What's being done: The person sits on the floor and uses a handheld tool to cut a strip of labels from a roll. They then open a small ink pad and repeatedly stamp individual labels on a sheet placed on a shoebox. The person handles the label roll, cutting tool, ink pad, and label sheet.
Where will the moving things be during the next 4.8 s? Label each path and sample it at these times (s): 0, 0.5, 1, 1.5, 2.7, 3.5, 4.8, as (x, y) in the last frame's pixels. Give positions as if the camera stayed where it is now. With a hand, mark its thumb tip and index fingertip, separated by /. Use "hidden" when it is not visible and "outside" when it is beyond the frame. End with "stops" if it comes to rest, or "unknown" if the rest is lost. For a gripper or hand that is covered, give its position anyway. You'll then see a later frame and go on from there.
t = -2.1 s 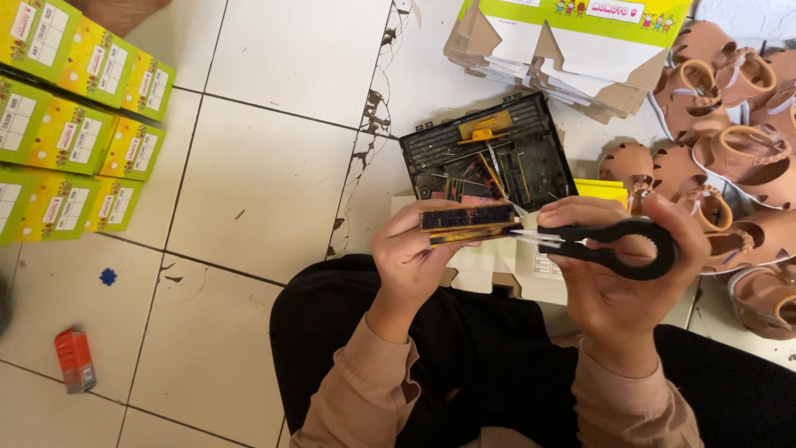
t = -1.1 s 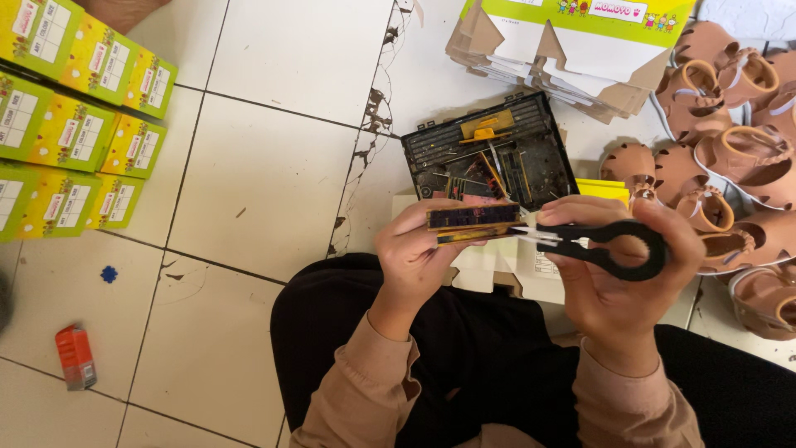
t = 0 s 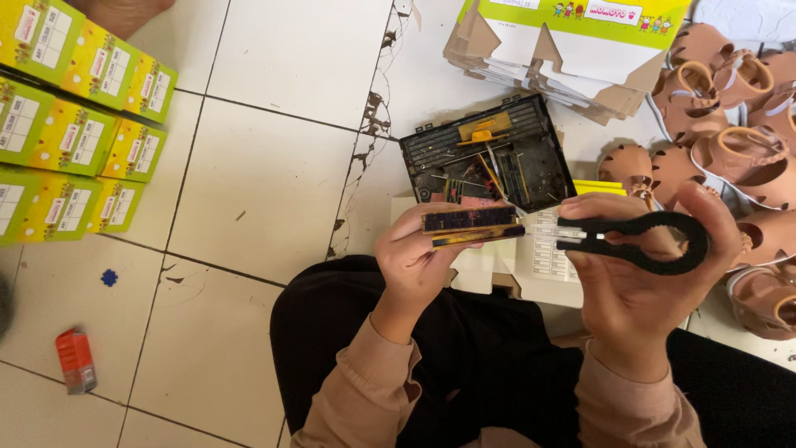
small yellow rubber stamp: (473, 225) (472, 227) (484, 234) (485, 235) (485, 237) (492, 236) (495, 252)
black thread snips: (624, 239) (596, 242) (627, 247) (617, 254) (598, 259) (595, 266) (562, 276)
left hand: (474, 229)/(475, 226) (479, 231)/(479, 224) (486, 239)/(486, 227) (488, 237)/(485, 226) (486, 238)/(486, 231) (497, 244)/(492, 230) (488, 262)/(464, 272)
right hand: (562, 244)/(669, 205) (548, 247)/(652, 209) (560, 235)/(670, 225) (557, 236)/(648, 237) (552, 244)/(642, 250) (548, 247)/(632, 244) (529, 252)/(604, 261)

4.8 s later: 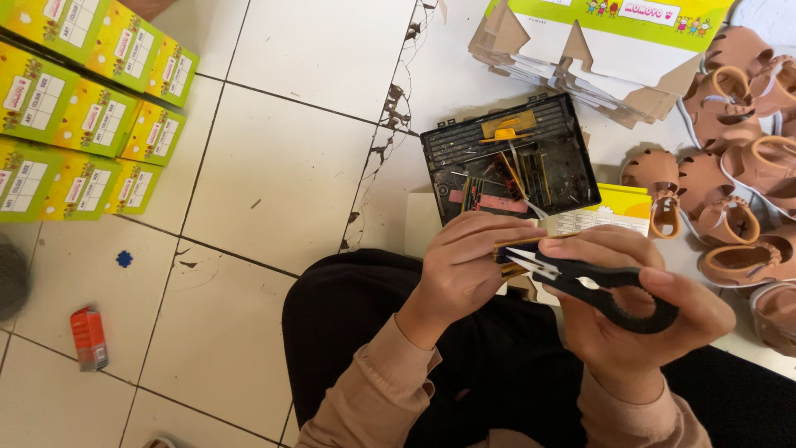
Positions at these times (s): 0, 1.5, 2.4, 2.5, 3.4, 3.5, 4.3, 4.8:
small yellow rubber stamp: (520, 254) (482, 272) (484, 270) (484, 270) (491, 181) (491, 179) (460, 161) (480, 160)
black thread snips: (595, 284) (541, 280) (546, 279) (541, 279) (533, 171) (528, 171) (537, 172) (644, 47)
black plastic tool case: (510, 161) (510, 161) (510, 161) (510, 161) (510, 161) (510, 161) (517, 155) (636, 29)
left hand: (512, 264)/(487, 273) (514, 274)/(521, 250) (517, 273)/(521, 251) (518, 272)/(523, 251) (494, 186)/(488, 188) (492, 188)/(486, 189) (457, 167)/(462, 164) (471, 167)/(475, 163)
right hand: (558, 256)/(644, 271) (507, 270)/(582, 264) (513, 275)/(585, 260) (508, 275)/(579, 257) (527, 193)/(550, 162) (527, 189)/(544, 168) (605, 166)/(606, 167) (712, 57)/(712, 66)

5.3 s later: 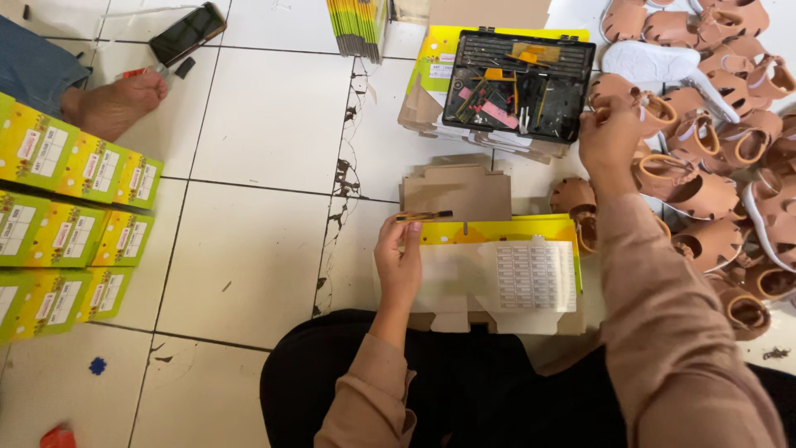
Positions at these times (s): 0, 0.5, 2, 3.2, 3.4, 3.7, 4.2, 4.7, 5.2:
small yellow rubber stamp: (424, 217) (501, 277) (473, 264) (449, 223) (462, 229) (432, 207) (436, 211) (432, 212) (502, 252)
purple ink pad with metal lid: hidden hidden outside (464, 231) (474, 249) (474, 228) (468, 224) stops
left hand: (418, 221)/(422, 219) (492, 280)/(501, 270) (475, 264)/(480, 255) (444, 228)/(456, 216) (454, 230)/(466, 225) (428, 212)/(438, 200) (427, 213)/(434, 198) (426, 214)/(429, 202) (492, 267)/(494, 259)
right hand: (585, 102)/(594, 92) (628, 305)/(629, 281) outside (480, 267)/(483, 211) (504, 267)/(468, 216) (485, 255)/(490, 209) (488, 248)/(489, 206) (516, 194)/(519, 183) (507, 261)/(504, 251)

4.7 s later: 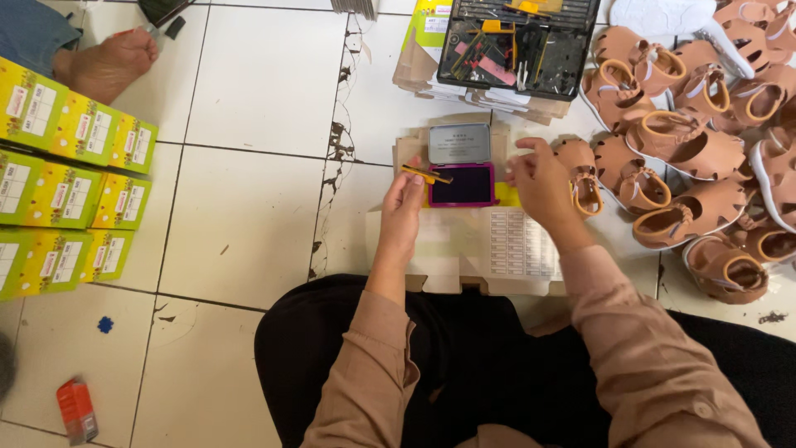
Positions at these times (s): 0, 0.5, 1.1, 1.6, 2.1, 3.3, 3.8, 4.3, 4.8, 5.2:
small yellow rubber stamp: (427, 174) (494, 213) (579, 207) (524, 198) (510, 180) (458, 180) (425, 165) (376, 163) (367, 159) (365, 156)
purple ink pad with metal lid: (461, 183) (461, 183) (461, 183) (462, 182) (476, 186) (473, 210) (436, 195) (394, 194) (387, 188) (385, 185)
white label sheet: (473, 240) (473, 240) (475, 249) (468, 257) (468, 257) (468, 257) (467, 262) (389, 254) (383, 253) (372, 261)
flat yellow-green shoebox: (500, 199) (500, 199) (500, 199) (500, 199) (500, 199) (500, 199) (500, 199) (500, 199) (500, 199) (498, 225)
left hand: (419, 176)/(424, 165) (483, 227)/(487, 220) (497, 291)/(510, 246) (432, 197)/(426, 174) (431, 183)/(432, 168) (430, 184)/(445, 169) (383, 182)/(396, 159) (336, 186)/(348, 157) (327, 183)/(336, 154) (326, 183)/(334, 153)
right hand: (512, 154)/(515, 143) (500, 223)/(497, 213) (584, 200)/(585, 193) (533, 185)/(525, 187) (520, 166)/(512, 166) (468, 167)/(473, 159) (485, 243)/(489, 236) (421, 210)/(428, 188) (420, 293)/(396, 228) (426, 283)/(407, 256)

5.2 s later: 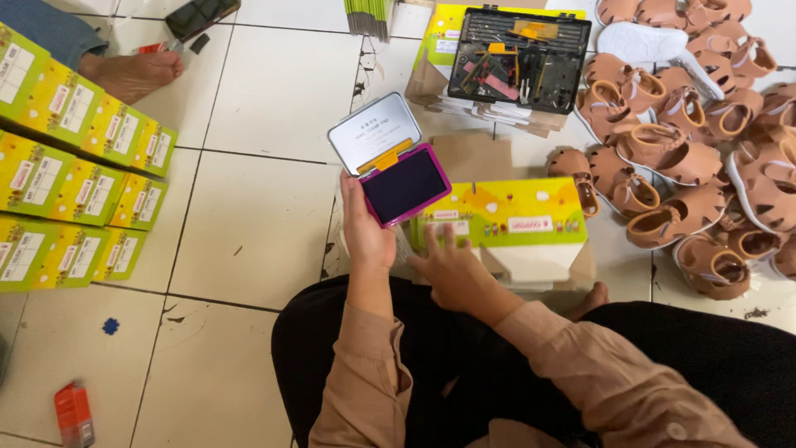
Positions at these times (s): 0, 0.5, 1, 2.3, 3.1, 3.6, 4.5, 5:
small yellow rubber stamp: (386, 157) (368, 158) (366, 160) (467, 198) (543, 185) (531, 208) (695, 234) (592, 217)
purple ink pad with metal lid: (403, 184) (390, 183) (387, 185) (472, 224) (475, 198) (465, 183) stops
white label sheet: (400, 244) (396, 241) (396, 241) (396, 241) (396, 241) (396, 241) (592, 271) (474, 226)
flat yellow-green shoebox: (507, 221) (622, 128) (504, 205) (506, 252) stops
left hand: (349, 180)/(356, 154) (333, 182)/(339, 156) (331, 183)/(336, 156) (434, 200)/(436, 187) (446, 165)/(451, 156) (395, 163)/(397, 165) (548, 236)/(578, 217) (438, 249)/(424, 223)
right hand: (436, 282)/(418, 256) (707, 233)/(741, 188) (585, 247)/(597, 227) (534, 260)/(523, 251) (551, 193)/(552, 188) (534, 205)/(532, 206) (711, 240)/(709, 235) (605, 220)/(602, 208)

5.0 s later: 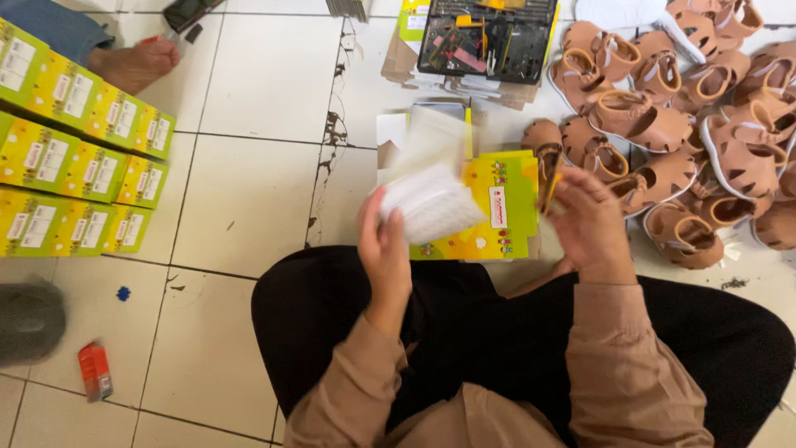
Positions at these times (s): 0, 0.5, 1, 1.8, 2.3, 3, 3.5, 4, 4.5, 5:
small yellow rubber stamp: (551, 184) (480, 222) (507, 203) (449, 159) (448, 164) (450, 197) (448, 197) (453, 168) (451, 161) (448, 197)
white label sheet: (429, 193) (413, 206) (432, 210) (408, 219) stops
left hand: (398, 217)/(387, 193) (429, 246)/(421, 229) (465, 262)/(469, 217) (458, 259)/(452, 224) (457, 260)/(453, 225) (455, 258)/(451, 227) (456, 256)/(452, 225) (448, 249)/(452, 225) stops
right hand: (563, 187)/(560, 175) (491, 220)/(490, 213) (519, 200)/(515, 192) (459, 171)/(444, 160) (458, 172)/(443, 161) (459, 205)/(441, 193) (455, 205)/(440, 194) (466, 182)/(451, 165) (462, 173)/(446, 158) (458, 206)/(442, 196)

